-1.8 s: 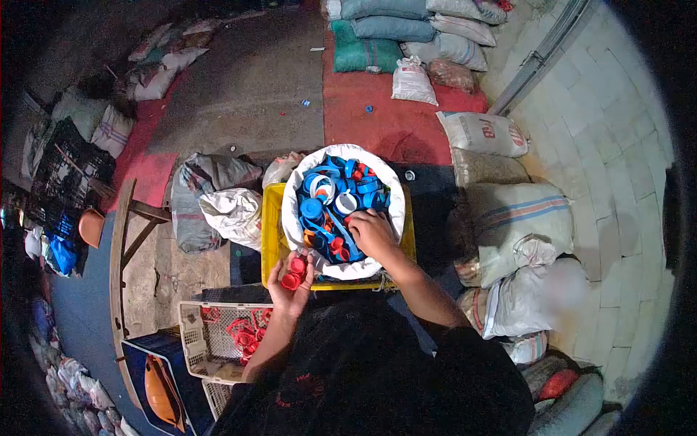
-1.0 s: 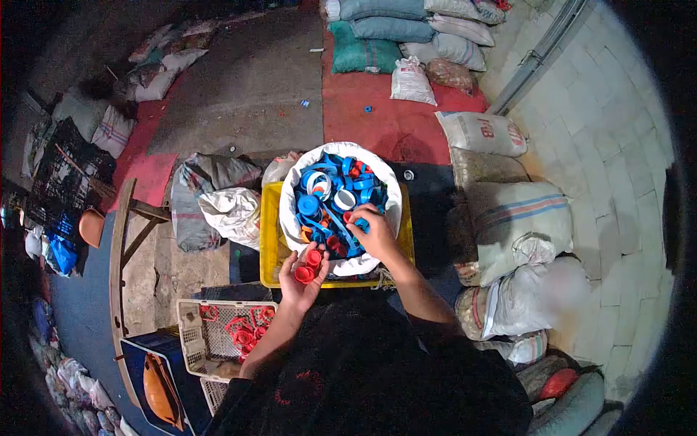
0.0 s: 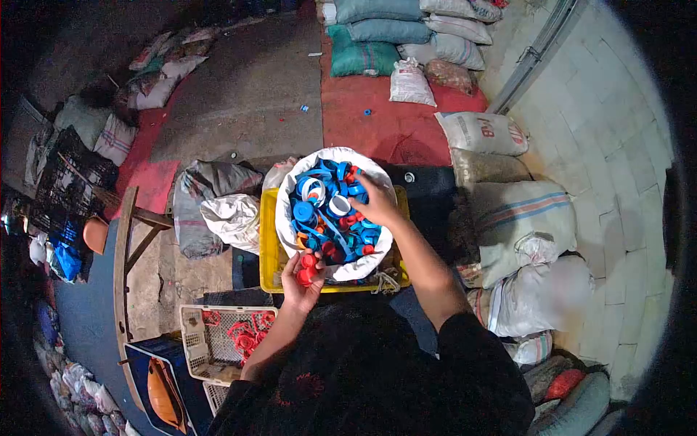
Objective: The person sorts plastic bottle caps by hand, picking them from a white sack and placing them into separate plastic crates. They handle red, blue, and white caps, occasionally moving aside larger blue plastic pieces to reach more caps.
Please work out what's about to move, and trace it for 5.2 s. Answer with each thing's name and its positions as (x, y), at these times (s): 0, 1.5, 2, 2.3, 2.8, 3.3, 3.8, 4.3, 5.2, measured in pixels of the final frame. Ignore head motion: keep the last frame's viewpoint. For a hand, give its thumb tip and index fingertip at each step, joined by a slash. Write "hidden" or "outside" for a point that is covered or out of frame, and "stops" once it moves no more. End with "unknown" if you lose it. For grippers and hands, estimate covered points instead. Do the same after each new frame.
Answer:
handful of red bottle caps: (307, 269) (319, 251) (332, 261) (314, 255) (302, 256) (301, 258) (300, 259) (315, 247) (301, 256)
red bottle cap: hidden (358, 213) (338, 253) hidden hidden hidden hidden hidden hidden
red bottle cap: hidden hidden hidden hidden hidden hidden (349, 178) (354, 220) hidden
left hand: (295, 254)/(308, 252) (303, 236)/(320, 230) (325, 237)/(341, 237) (307, 237)/(318, 237) (294, 239)/(303, 239) (294, 242)/(302, 241) (292, 245)/(303, 243) (304, 230)/(321, 228) (292, 242)/(304, 237)
right hand: (349, 198)/(358, 176) (360, 216)/(363, 207) (340, 251)/(339, 241) (351, 204)/(356, 190) (351, 199)/(353, 194) (353, 171)/(353, 167) (357, 181)/(359, 178) (360, 224)/(358, 211) (355, 228)/(362, 208)

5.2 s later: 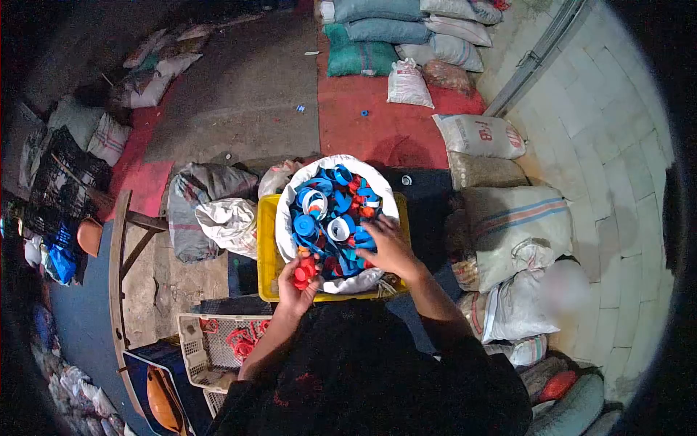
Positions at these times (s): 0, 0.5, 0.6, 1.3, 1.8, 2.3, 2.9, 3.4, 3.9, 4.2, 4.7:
handful of red bottle caps: (304, 272) (303, 274) (303, 274) (315, 271) (318, 270) (307, 271) (305, 271) (306, 270) (310, 272) (315, 266) (317, 266)
red bottle cap: hidden hidden (356, 205) (361, 230) (323, 265) hidden hidden hidden hidden hidden hidden
red bottle cap: hidden hidden hidden hidden hidden (355, 183) (353, 184) (351, 185) (359, 227) (355, 238) (317, 262)
left hand: (295, 258)/(307, 253) (294, 260)/(305, 255) (294, 260)/(304, 254) (303, 256)/(318, 250) (306, 254)/(322, 247) (299, 258)/(306, 248) (299, 260)/(304, 249) (299, 261)/(303, 250) (304, 260)/(309, 251) (305, 253)/(318, 245) (305, 248)/(322, 244)
right hand: (358, 244)/(365, 223) (358, 206)/(361, 202) (357, 209)/(360, 206) (370, 228)/(363, 226) (329, 273)/(327, 260) (355, 225)/(360, 208) (352, 188)/(358, 185) (355, 187)/(361, 185) (358, 236)/(362, 225) (355, 251)/(355, 228) (323, 275)/(319, 261)

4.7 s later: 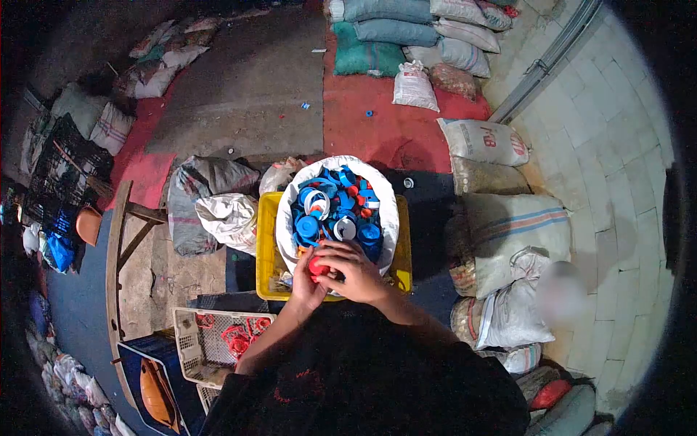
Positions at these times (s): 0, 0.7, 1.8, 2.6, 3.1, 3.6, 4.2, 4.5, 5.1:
red bottle cap: hidden hidden hidden hidden (358, 220) (333, 259) hidden hidden hidden
left hand: (306, 249)/(323, 245) (295, 255)/(311, 251) (295, 258)/(312, 252) (291, 257)/(304, 250) (302, 249)/(315, 242) (310, 247)/(327, 246) (293, 250)/(306, 245) stops
right hand: (323, 278)/(319, 263) (352, 196)/(358, 196) (367, 197)/(363, 195) (367, 186)/(368, 187) (369, 211)/(360, 214) (324, 265)/(323, 254) (363, 205)/(369, 205) (360, 183)/(364, 182) (359, 217)/(355, 204)

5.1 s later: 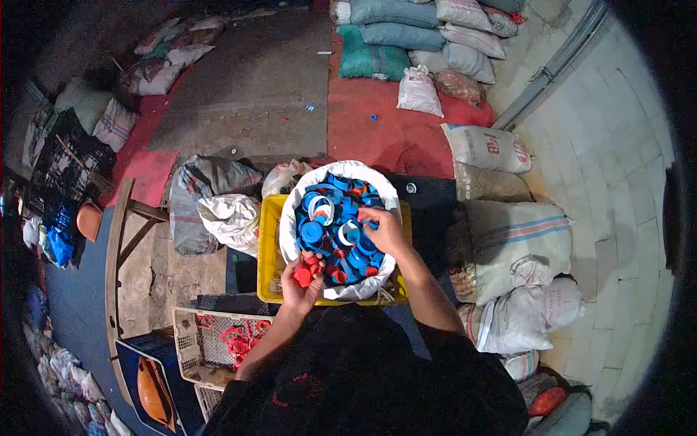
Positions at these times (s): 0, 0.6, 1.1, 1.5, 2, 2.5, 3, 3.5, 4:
handful of red bottle caps: (307, 271) (318, 263) (327, 259) (308, 274) (292, 333) (256, 361) (255, 353) stops
red bottle cap: hidden (343, 252) (320, 262) hidden hidden hidden hidden hidden hidden
left hand: (297, 259)/(308, 253) (304, 253)/(319, 248) (301, 250)/(316, 242) (271, 283)/(271, 262) (270, 364)/(253, 353) (232, 404)/(227, 391) (288, 416)/(293, 407) (276, 335)/(279, 328) (341, 307)/(344, 295)
right hand: (363, 224)/(359, 211) (355, 247)/(349, 244) (322, 273)/(329, 251) (293, 270)/(282, 261) (271, 343)/(261, 344) (228, 379)/(227, 384) (309, 343)/(306, 338) (363, 288)/(364, 271) (373, 256)/(372, 248)

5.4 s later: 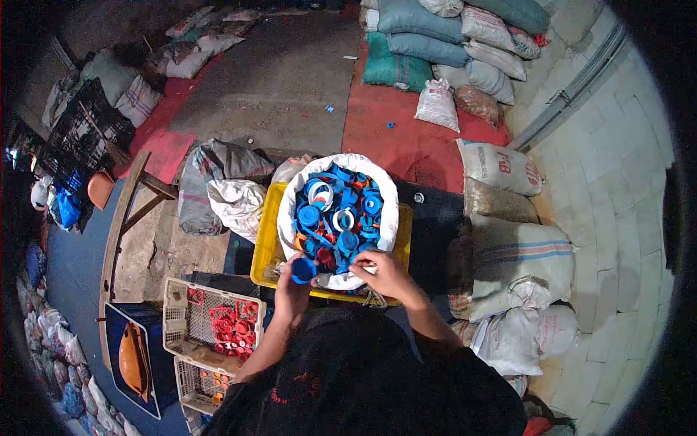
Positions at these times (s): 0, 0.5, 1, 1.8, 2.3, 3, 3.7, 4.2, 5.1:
dark blue cap: (303, 270) (292, 275) (311, 261) (310, 257) (309, 267) (291, 268) (294, 266) hidden hidden
blue cap: (347, 241) (347, 247) (332, 257) (363, 247) (311, 264) (291, 266) (294, 264) hidden hidden
blue cap: hidden hidden hidden hidden hidden (345, 240) (352, 244) (308, 261) (290, 264)
white plastic ring: (320, 195) (320, 195) (320, 195) (320, 195) (320, 195) (320, 195) (320, 195) (320, 195) (345, 192)
left hand: (289, 265)/(302, 253) (278, 269)/(293, 262) (322, 257)/(320, 256) (300, 238)/(314, 246) (300, 243)/(318, 247) (284, 249)/(294, 256) (286, 246)/(299, 253) (298, 240)/(316, 247) (284, 244)/(296, 249)
right hand: (351, 268)/(356, 265) (344, 257)/(347, 234) (331, 275)/(340, 251) (366, 258)/(367, 255) (310, 280)/(307, 268) (353, 243)/(363, 235) (351, 261)/(361, 233) (305, 280)/(306, 261) (342, 219)/(349, 212)

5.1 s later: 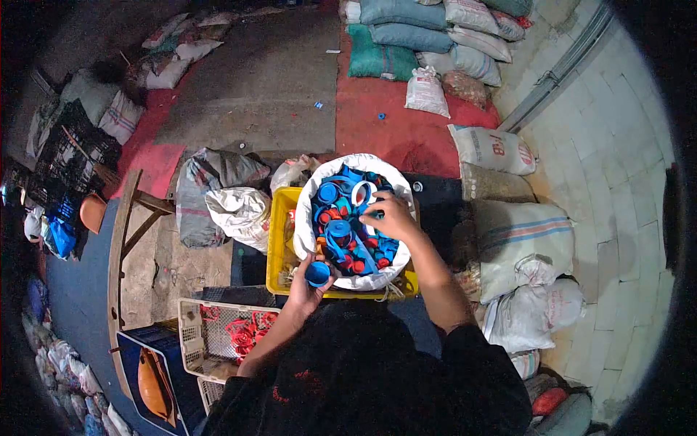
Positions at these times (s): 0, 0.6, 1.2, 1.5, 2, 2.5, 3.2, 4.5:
blue cap: (317, 274) (318, 274) (330, 266) hidden hidden hidden hidden hidden
blue cap with tear strip: hidden (367, 229) (368, 246) (332, 261) (316, 263) (316, 267) (317, 267) (345, 266)
blue plastic ring piece: (328, 193) (328, 193) (328, 193) (328, 193) (328, 193) (327, 192) (318, 208) (340, 200)
left hand: (308, 254)/(321, 258) (308, 255)/(321, 260) (317, 246)/(332, 250) (321, 242)/(335, 241) (308, 248)/(316, 252) (306, 252)/(317, 256) (307, 252)/(318, 255) (341, 247)/(346, 246)
right hand: (363, 222)/(368, 214) (366, 233)/(367, 214) (371, 258)/(375, 240) (339, 276)/(336, 255) (351, 244)/(352, 231) (327, 201)/(330, 188) (340, 215)/(344, 209) (359, 269)/(354, 263)

